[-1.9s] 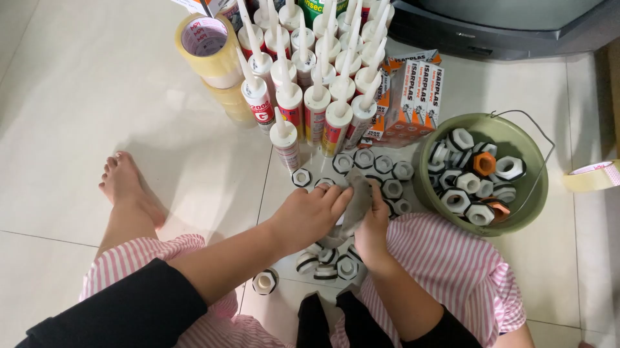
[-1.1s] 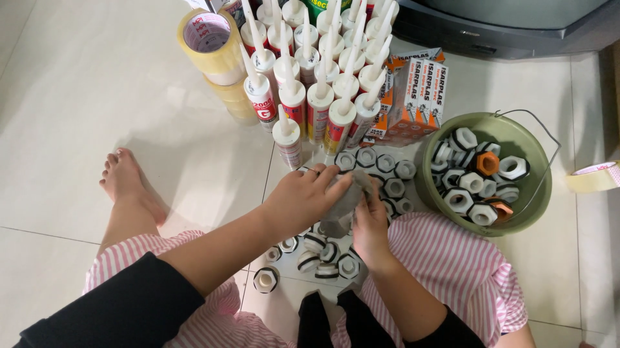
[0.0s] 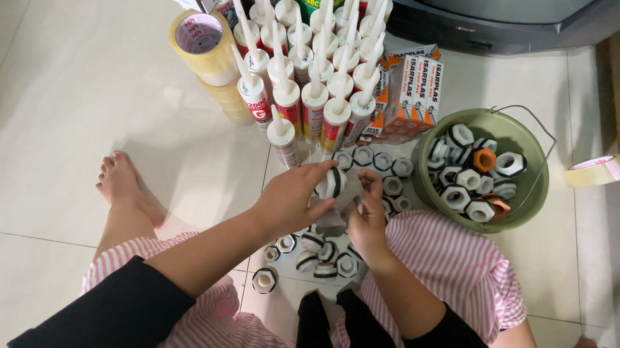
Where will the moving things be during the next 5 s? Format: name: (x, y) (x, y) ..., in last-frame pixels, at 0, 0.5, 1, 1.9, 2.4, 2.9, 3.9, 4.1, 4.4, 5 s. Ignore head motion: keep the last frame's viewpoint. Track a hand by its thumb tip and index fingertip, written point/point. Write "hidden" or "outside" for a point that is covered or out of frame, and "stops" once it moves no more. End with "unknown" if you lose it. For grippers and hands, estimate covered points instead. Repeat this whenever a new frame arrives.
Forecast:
grey cloth: (346, 198) (350, 203) (344, 207) (341, 209) (342, 211) (345, 207) (430, 173) (433, 172) (391, 174) (365, 187)
white pipe fitting with black gasket: (330, 183) (334, 188) (333, 190) (331, 189) (332, 196) (333, 196) (474, 169) (475, 174) (458, 156) (458, 156)
left hand: (333, 202)/(333, 161) (329, 203)/(352, 193) (332, 204)/(346, 172) (327, 207)/(327, 170) (327, 203)/(345, 187) (335, 220)/(334, 173) (321, 189)/(319, 176) (320, 196)/(321, 187) (319, 198)/(319, 192) (312, 209)/(314, 204)
right hand: (342, 194)/(337, 193) (353, 194)/(338, 189) (352, 193)/(339, 187) (344, 199)/(335, 194) (351, 195)/(338, 204) (345, 199)/(342, 215) (406, 162)/(393, 161) (407, 162)/(395, 159) (384, 162)/(380, 158) (382, 165)/(398, 166)

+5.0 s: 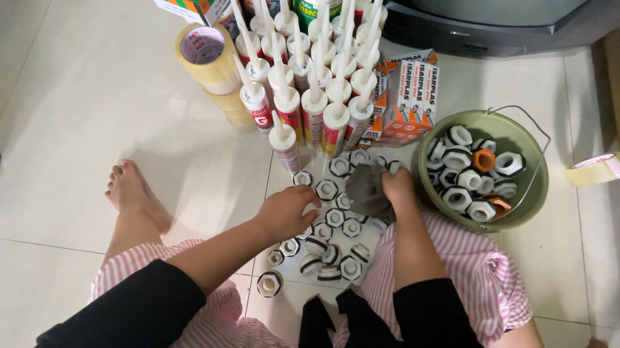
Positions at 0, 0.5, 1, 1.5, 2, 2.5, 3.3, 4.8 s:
grey cloth: (368, 190) (353, 188) (341, 188) (338, 191) (347, 202) (350, 207) (348, 183) (337, 202)
white pipe fitting with black gasket: (395, 169) (329, 187) (324, 196) (313, 191) (333, 202) (336, 193) (339, 197) (328, 197)
left hand: (316, 211)/(318, 206) (333, 183)/(331, 170) (317, 171)/(326, 186) (302, 168)/(318, 202) (323, 180)/(332, 189) (326, 176)/(335, 190) (349, 198)/(346, 200) (342, 205)/(324, 195)
right hand: (384, 168)/(400, 169) (336, 207)/(330, 188) (348, 198)/(349, 173) (317, 213)/(323, 190) (350, 190)/(353, 205) (382, 188)/(363, 185) (359, 180)/(344, 205) (342, 190)/(337, 185)

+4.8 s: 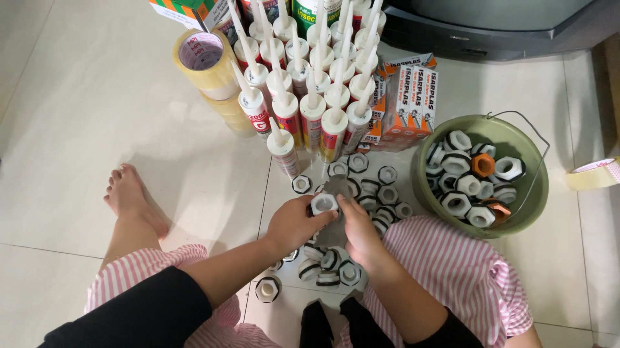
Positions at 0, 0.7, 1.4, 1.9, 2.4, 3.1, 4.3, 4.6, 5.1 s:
grey cloth: (335, 208) (328, 200) (346, 185) (331, 191) (338, 191) (344, 191) (341, 207) (350, 205) (339, 225)
white pipe fitting with black gasket: (325, 205) (330, 232) (333, 209) (335, 228) (327, 212) (329, 210) (333, 214) (337, 210) (326, 185)
left hand: (339, 212)/(321, 202) (327, 248)/(329, 212) (341, 225)/(325, 197) (331, 242)/(326, 212) (336, 226)/(310, 209) (342, 234)/(322, 192) (322, 216)/(334, 189) (331, 224)/(337, 188) (340, 189)/(327, 185)
right hand: (339, 196)/(335, 190) (335, 202)/(330, 203) (345, 189)/(352, 179) (344, 197)/(342, 191) (340, 190)/(338, 186) (349, 195)/(340, 181) (345, 195)/(338, 182) (352, 189)/(348, 178) (344, 191)/(340, 172)

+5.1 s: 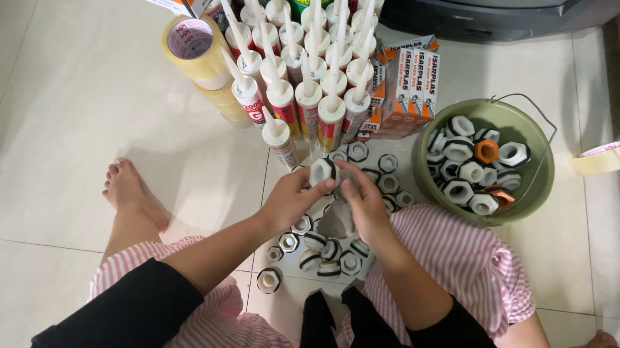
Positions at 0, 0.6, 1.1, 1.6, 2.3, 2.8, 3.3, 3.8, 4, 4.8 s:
grey cloth: (337, 215) (388, 191) (355, 193) (346, 193) (357, 192) (337, 199) (345, 195) (342, 188) (345, 187) (348, 188)
white pipe fitting with black gasket: (325, 174) (459, 154) (440, 173) stops
small white pipe fitting with black gasket: (300, 173) (300, 173) (301, 174) (296, 184) (317, 189) (320, 188) (330, 192) (322, 183) (325, 188) (324, 194)
left hand: (337, 178)/(325, 174) (310, 182)/(303, 186) (300, 212)/(295, 195) (296, 219)/(293, 200) (321, 202)/(320, 194) (324, 198)/(333, 186) (342, 205)/(331, 189) (333, 195)/(325, 177) (333, 196)/(327, 183) (331, 203)/(327, 181)
right hand: (342, 180)/(338, 161) (452, 164)/(423, 152) (358, 188)/(362, 177) (347, 178)/(358, 170) (361, 179)/(365, 167) (327, 171)/(328, 172) (341, 172)/(338, 183) (341, 183)/(340, 174) (349, 183)/(347, 171) (339, 187)/(341, 182)

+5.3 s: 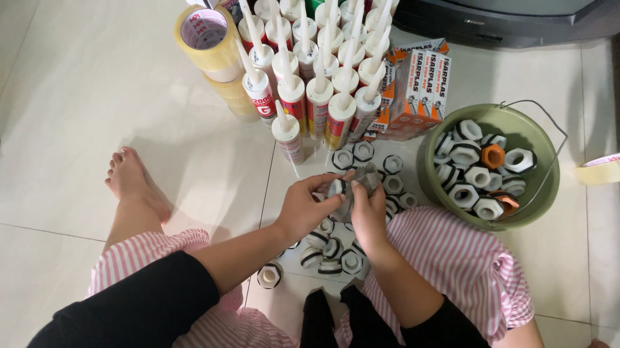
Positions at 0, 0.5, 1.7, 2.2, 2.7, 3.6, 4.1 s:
grey cloth: (360, 185) (364, 187) (342, 179) (337, 179) (339, 199) (347, 189) (349, 188)
small white pipe fitting with black gasket: (337, 189) (309, 173) (332, 192) (331, 191) (334, 190) (332, 189) (340, 187)
left hand: (340, 197)/(337, 178) (307, 172)/(310, 161) (352, 185)/(338, 193) (346, 176)/(347, 185) (347, 200)/(344, 200) (349, 204)/(333, 189) (352, 199)/(338, 178)
right hand: (355, 179)/(350, 176) (379, 173)/(376, 167) (328, 196)/(335, 166) (326, 197)/(338, 165) (347, 186)/(329, 171) (339, 183)/(323, 171) (354, 176)/(340, 177)

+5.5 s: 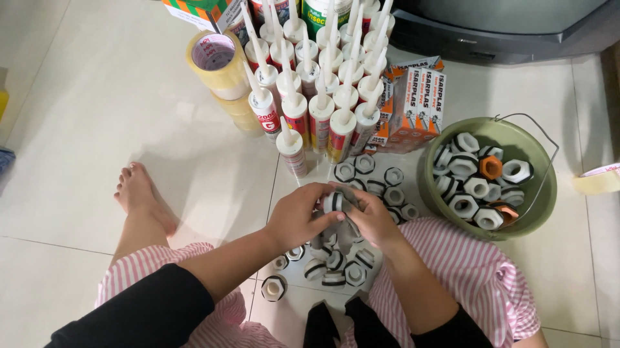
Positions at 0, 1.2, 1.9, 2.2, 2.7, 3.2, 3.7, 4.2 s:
grey cloth: (344, 220) (341, 208) (457, 181) (430, 184) (351, 204) (341, 200) (349, 204) (344, 207)
small white pipe fitting with black gasket: (333, 203) hidden (468, 144) (507, 183) stops
left hand: (344, 212)/(332, 189) (338, 216)/(337, 187) (339, 199)/(332, 195) (335, 207)/(330, 207) (332, 211)/(330, 210) (321, 193)/(314, 176) (333, 195)/(336, 175) (332, 200)/(326, 197)
right hand: (340, 196)/(330, 188) (357, 183)/(339, 180) (458, 169)/(431, 153) (449, 164)/(418, 142) (346, 189)/(356, 187) (350, 188)/(339, 195) (392, 176)/(335, 190) (349, 198)/(356, 180)

